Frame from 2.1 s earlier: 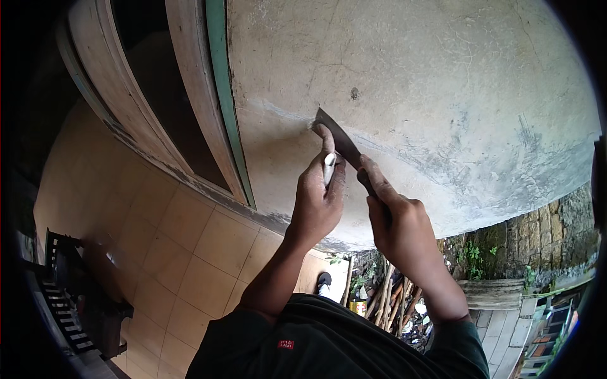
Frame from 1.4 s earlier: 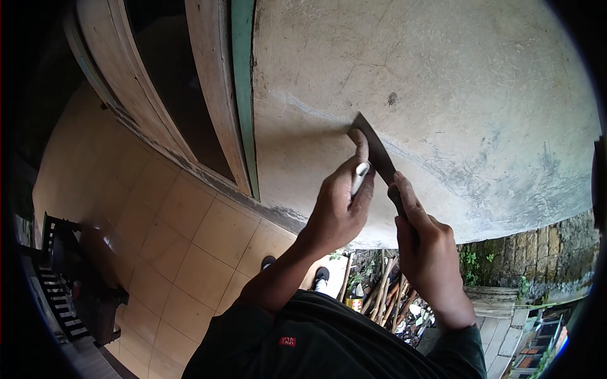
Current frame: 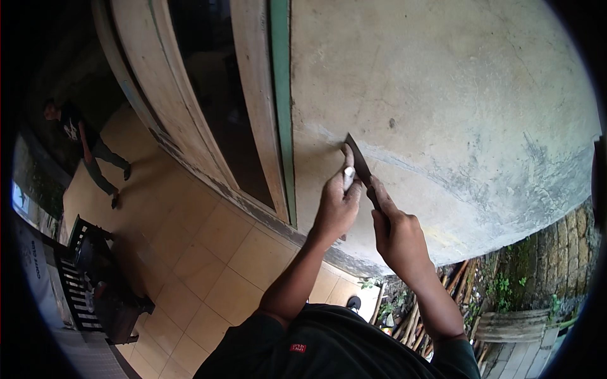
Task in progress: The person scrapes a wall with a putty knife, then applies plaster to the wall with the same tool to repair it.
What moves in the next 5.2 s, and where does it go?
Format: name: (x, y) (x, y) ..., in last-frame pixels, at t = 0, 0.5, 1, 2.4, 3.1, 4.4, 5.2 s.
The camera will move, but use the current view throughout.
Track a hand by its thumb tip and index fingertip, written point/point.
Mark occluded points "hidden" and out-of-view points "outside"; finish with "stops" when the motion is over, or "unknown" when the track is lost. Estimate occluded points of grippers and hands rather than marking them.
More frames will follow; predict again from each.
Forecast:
putty knife with black and red handle: (365, 175) (374, 172) (357, 160) (352, 160) (354, 166) (359, 163) (345, 149)
folded white sandpaper: (348, 178) (366, 184) (348, 171) (334, 159) (341, 170) (350, 175) (336, 159)
left hand: (358, 179)/(362, 171) (375, 173)/(370, 188) (359, 164)/(358, 173) (345, 151)/(348, 169) (349, 163)/(351, 162) (356, 165)/(354, 154) (345, 151)/(346, 163)
right hand: (381, 218)/(379, 182) (384, 216)/(383, 182) (372, 206)/(370, 172) (362, 195)/(360, 161) (365, 208)/(362, 173) (369, 201)/(367, 168) (359, 193)/(356, 161)

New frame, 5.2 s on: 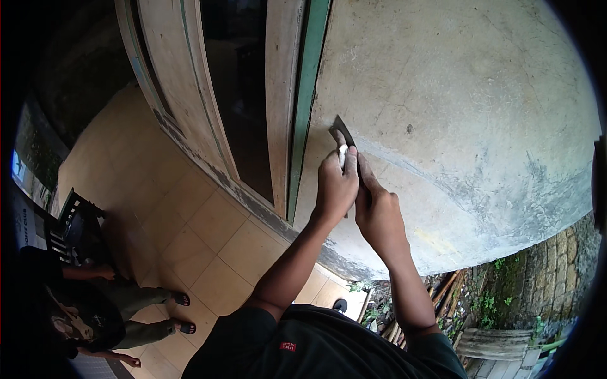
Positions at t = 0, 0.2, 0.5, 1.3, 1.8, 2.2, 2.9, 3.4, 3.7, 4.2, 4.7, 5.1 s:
putty knife with black and red handle: (353, 147) (336, 135) (338, 137) (343, 149) (338, 151) (338, 144) (340, 146) (333, 155) (372, 236) (429, 218) (441, 225) (433, 218)
folded white sandpaper: (342, 156) (326, 144) (327, 145) (334, 156) (328, 155) (327, 145) (330, 150) (316, 144) (355, 232) (405, 205) (424, 204) (412, 194)
left hand: (352, 148)/(352, 161) (337, 136)/(339, 149) (338, 137)/(343, 149) (340, 148)/(344, 156) (335, 149)/(341, 161) (332, 140)/(337, 152) (340, 146)/(346, 148) (326, 135)/(332, 144) (365, 229)/(361, 238) (419, 192)/(422, 202) (443, 195)/(423, 174) (434, 191)/(421, 175)
right hand: (363, 191)/(362, 159) (347, 179)/(348, 145) (346, 180)/(348, 146) (349, 188)/(349, 157) (344, 187)/(342, 156) (345, 177)/(343, 150) (351, 188)/(350, 156) (340, 175)/(340, 154) (377, 257)/(384, 235) (445, 251)/(437, 217) (452, 232)/(436, 211) (449, 233)/(433, 211)

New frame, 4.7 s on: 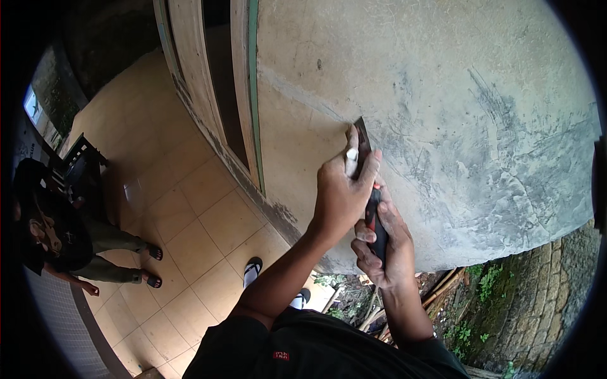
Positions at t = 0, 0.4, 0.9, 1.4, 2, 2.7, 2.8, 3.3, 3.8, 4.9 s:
putty knife with black and red handle: (372, 192) (358, 179) (351, 166) (339, 155) (328, 146) (319, 148) (320, 146) (315, 136) (309, 129) (298, 124)
folded white sandpaper: (352, 161) (336, 146) (327, 132) (317, 123) (307, 115) (301, 119) (302, 115) (297, 110) (288, 106) (282, 98)
left hand: (374, 152)/(357, 129) (361, 145)/(353, 129) (358, 137)/(349, 122) (344, 120)/(340, 105) (333, 114)/(332, 102) (322, 107)/(323, 112) (328, 115)/(326, 108) (319, 105)/(321, 107) (317, 101)/(309, 91) (305, 96)/(307, 101)
right hand: (381, 202)/(373, 179) (372, 197)/(362, 173) (360, 185)/(347, 166) (342, 170)/(331, 154) (334, 162)/(323, 163) (318, 159)/(308, 147) (317, 160)/(314, 140) (316, 148)/(303, 147) (313, 142)/(305, 128) (294, 132)/(285, 123)

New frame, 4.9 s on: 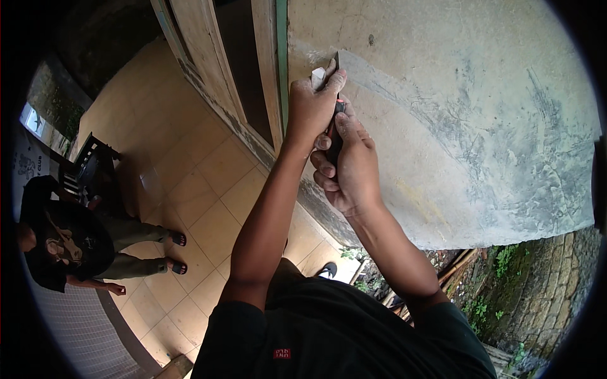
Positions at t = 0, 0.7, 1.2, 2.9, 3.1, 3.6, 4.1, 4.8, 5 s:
putty knife with black and red handle: (340, 105) (340, 112) (325, 103) (310, 87) (327, 142) (381, 237) (382, 251) (376, 257) (383, 258)
folded white sandpaper: (318, 78) (321, 84) (306, 79) (292, 65) (278, 75) (349, 87) (349, 87) (268, 50) (355, 80)
left hand: (344, 76)/(344, 80) (341, 76)/(337, 71) (326, 72)/(328, 77) (309, 55)/(307, 55) (294, 75)/(288, 86) (350, 80)/(353, 64) (346, 84)/(337, 60) (278, 54)/(263, 41) (356, 95)/(348, 72)
right hand: (340, 116)/(327, 105) (342, 121)/(328, 127) (323, 113)/(309, 111) (310, 91)/(302, 83) (335, 152)/(325, 144) (384, 245)/(380, 234) (385, 258)/(379, 249) (380, 266)/(376, 253) (388, 267)/(384, 256)

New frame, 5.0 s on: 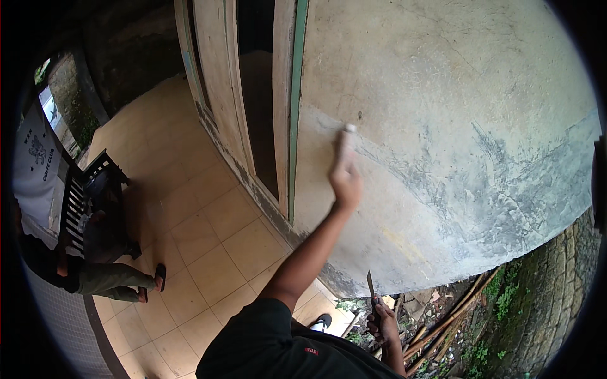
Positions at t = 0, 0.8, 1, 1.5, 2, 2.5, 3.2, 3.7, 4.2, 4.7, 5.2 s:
putty knife with black and red handle: (374, 298) (380, 298) (382, 303) (379, 303) (376, 299) (367, 295) (358, 292) (346, 285) (369, 255) (384, 257) (395, 210)
folded white sandpaper: (349, 140) (334, 139) (309, 138) (293, 121) (310, 126) (304, 123) (290, 110) (284, 224) (279, 219) (297, 191) (341, 196)
left hand: (349, 153)/(344, 134) (332, 148)/(341, 129) (315, 147)/(309, 124) (297, 132)/(291, 106) (308, 133)/(307, 106) (305, 131)/(300, 106) (299, 124)/(288, 98) (283, 223)/(284, 210) (284, 196)/(285, 210) (302, 162)/(310, 176) (345, 160)/(351, 165)
right hand: (378, 305)/(375, 296) (384, 308)/(382, 295) (387, 311)/(385, 299) (385, 311)/(382, 298) (382, 308)/(379, 296) (373, 304)/(368, 291) (364, 302)/(361, 290) (344, 298)/(344, 282) (358, 275)/(370, 250) (373, 291)/(391, 255) (391, 239)/(406, 206)

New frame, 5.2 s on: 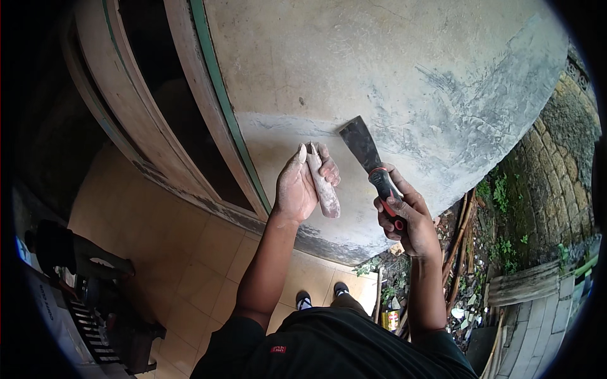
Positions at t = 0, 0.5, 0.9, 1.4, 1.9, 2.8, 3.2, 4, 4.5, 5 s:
putty knife with black and red handle: (377, 173) (374, 174) (368, 171) (368, 169) (365, 171) (366, 176) (351, 165) (349, 166) (353, 172) (341, 168)
folded white sandpaper: (323, 185) (336, 162) (342, 150) (341, 147) (340, 148) (339, 151) (323, 141) (321, 144) (328, 149) (314, 144)
left hand: (311, 151)/(318, 153) (350, 151)/(340, 144) (359, 142)/(336, 127) (357, 138)/(337, 125) (353, 138)/(353, 144) (354, 141)/(338, 126) (336, 130)/(342, 147) (336, 135)/(322, 121) (338, 140)/(334, 135) (325, 135)/(329, 152)
right hand: (386, 201)/(384, 166) (388, 192)/(378, 165) (378, 185)/(367, 159) (373, 185)/(366, 156) (374, 188)/(364, 161) (368, 190)/(357, 165) (366, 184)/(354, 156) (355, 180)/(346, 151) (356, 183)/(345, 157) (347, 181)/(337, 153)

